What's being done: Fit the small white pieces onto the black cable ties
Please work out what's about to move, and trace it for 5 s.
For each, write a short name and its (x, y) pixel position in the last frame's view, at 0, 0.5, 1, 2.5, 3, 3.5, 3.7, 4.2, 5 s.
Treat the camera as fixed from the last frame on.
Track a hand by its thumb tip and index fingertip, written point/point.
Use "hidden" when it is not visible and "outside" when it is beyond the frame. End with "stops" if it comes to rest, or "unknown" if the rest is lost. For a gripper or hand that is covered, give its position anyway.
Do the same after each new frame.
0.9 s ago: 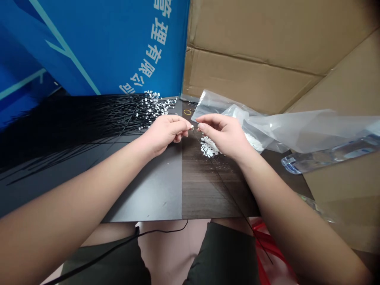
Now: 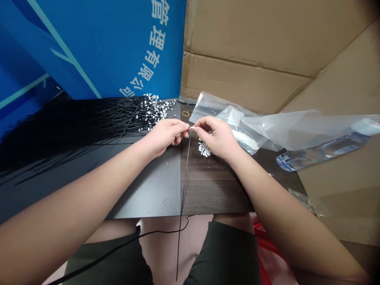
black cable tie: (183, 198) (184, 198) (184, 199) (165, 186) (165, 186) (162, 185) (158, 186) (154, 188) (153, 189)

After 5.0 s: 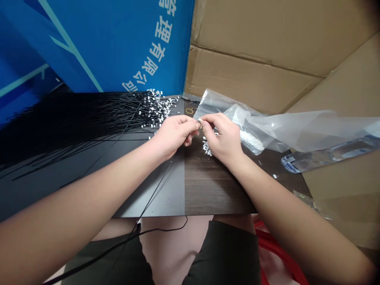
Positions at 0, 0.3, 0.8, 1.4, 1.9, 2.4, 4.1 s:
black cable tie: (157, 188) (157, 188) (161, 188) (160, 188) (137, 192) hidden hidden
left hand: (203, 127)/(196, 131) (202, 126)/(196, 132) (200, 128)/(197, 132) (201, 127)/(196, 131) (201, 125)/(197, 135) (159, 99)/(157, 86) (169, 96)/(170, 100)
right hand: (205, 122)/(199, 125) (204, 124)/(198, 127) (205, 124)/(198, 127) (205, 124)/(198, 126) (215, 112)/(217, 106) (220, 114)/(216, 115) unknown

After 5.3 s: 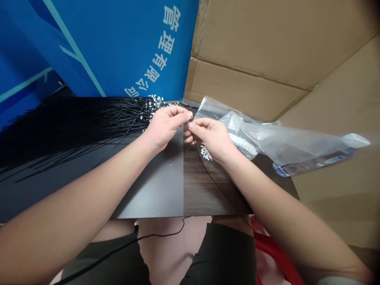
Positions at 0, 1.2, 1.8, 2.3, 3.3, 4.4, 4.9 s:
black cable tie: (213, 180) (226, 188) (225, 182) (224, 179) (231, 173) (229, 180) (230, 180)
left hand: (195, 115)/(189, 119) (202, 141)/(199, 143) (209, 131)/(201, 135) (204, 126)/(198, 130) (198, 123)/(195, 125) (198, 126)/(195, 127) (196, 127)/(194, 127)
right hand: (184, 123)/(188, 129) (208, 119)/(210, 125) (202, 126)/(202, 129) (204, 123)/(205, 127) (202, 126)/(203, 130) (194, 131)/(197, 133) (196, 130)/(198, 133)

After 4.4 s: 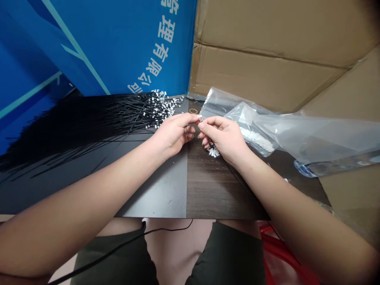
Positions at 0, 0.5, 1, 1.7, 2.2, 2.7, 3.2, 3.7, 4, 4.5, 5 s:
black cable tie: (237, 179) (238, 180) (238, 180) (238, 195) (238, 196) (240, 195) stops
left hand: (201, 118)/(198, 120) (199, 120)/(197, 120) (201, 119)/(199, 120) (201, 119)/(200, 120) (203, 119)/(202, 120) (204, 119)/(201, 120) (203, 118)/(201, 120) (209, 118)/(204, 124) (206, 117)/(201, 121) stops
right hand: (197, 124)/(201, 127) (199, 123)/(201, 127) (199, 124)/(202, 127) (200, 122)/(203, 126) (200, 122)/(202, 127) (200, 121)/(203, 127) (204, 116)/(207, 118) (205, 118)/(206, 122) (207, 115)/(208, 120) (198, 122)/(201, 129) (199, 123)/(202, 129)

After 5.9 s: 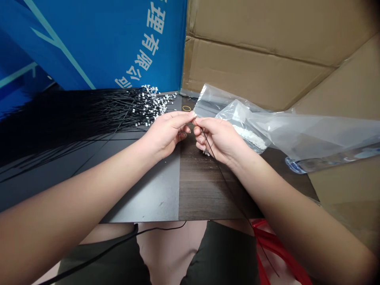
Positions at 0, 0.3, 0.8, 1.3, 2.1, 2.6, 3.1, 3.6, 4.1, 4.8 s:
black cable tie: (233, 193) (229, 194) (231, 193) (233, 193) (233, 193) (236, 192) (235, 192) (235, 193) (229, 195) (219, 195)
left hand: (200, 115)/(196, 121) (203, 111)/(194, 124) (201, 112)/(194, 126) (197, 116)/(194, 122) (199, 117)/(196, 125) (198, 117)/(194, 125) (196, 119)/(193, 127) (195, 118)/(192, 125) (197, 119)/(191, 127) (199, 124)/(197, 129)
right hand: (192, 121)/(198, 127) (190, 120)/(195, 129) (191, 118)/(196, 130) (193, 121)/(196, 127) (194, 122)/(197, 127) (194, 125)/(195, 126) (194, 124)/(196, 127) (192, 122)/(194, 127) (198, 123)/(193, 121) (201, 119)/(200, 120)

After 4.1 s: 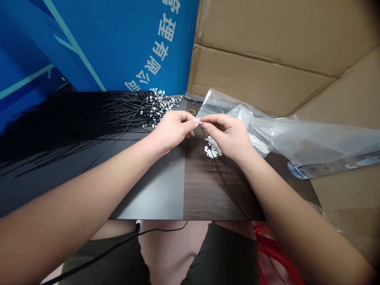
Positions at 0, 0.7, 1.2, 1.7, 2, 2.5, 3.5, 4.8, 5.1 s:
black cable tie: (233, 196) (223, 196) (213, 196) (212, 197) (207, 199) (205, 199) (203, 200) (195, 199) (195, 200)
left hand: (203, 122)/(197, 129) (205, 127)/(203, 132) (204, 125)/(202, 130) (201, 126)/(201, 130) (202, 125)/(202, 131) (201, 126)/(201, 131) (199, 125)/(198, 132) (198, 129)/(199, 133) (198, 128)/(198, 133)

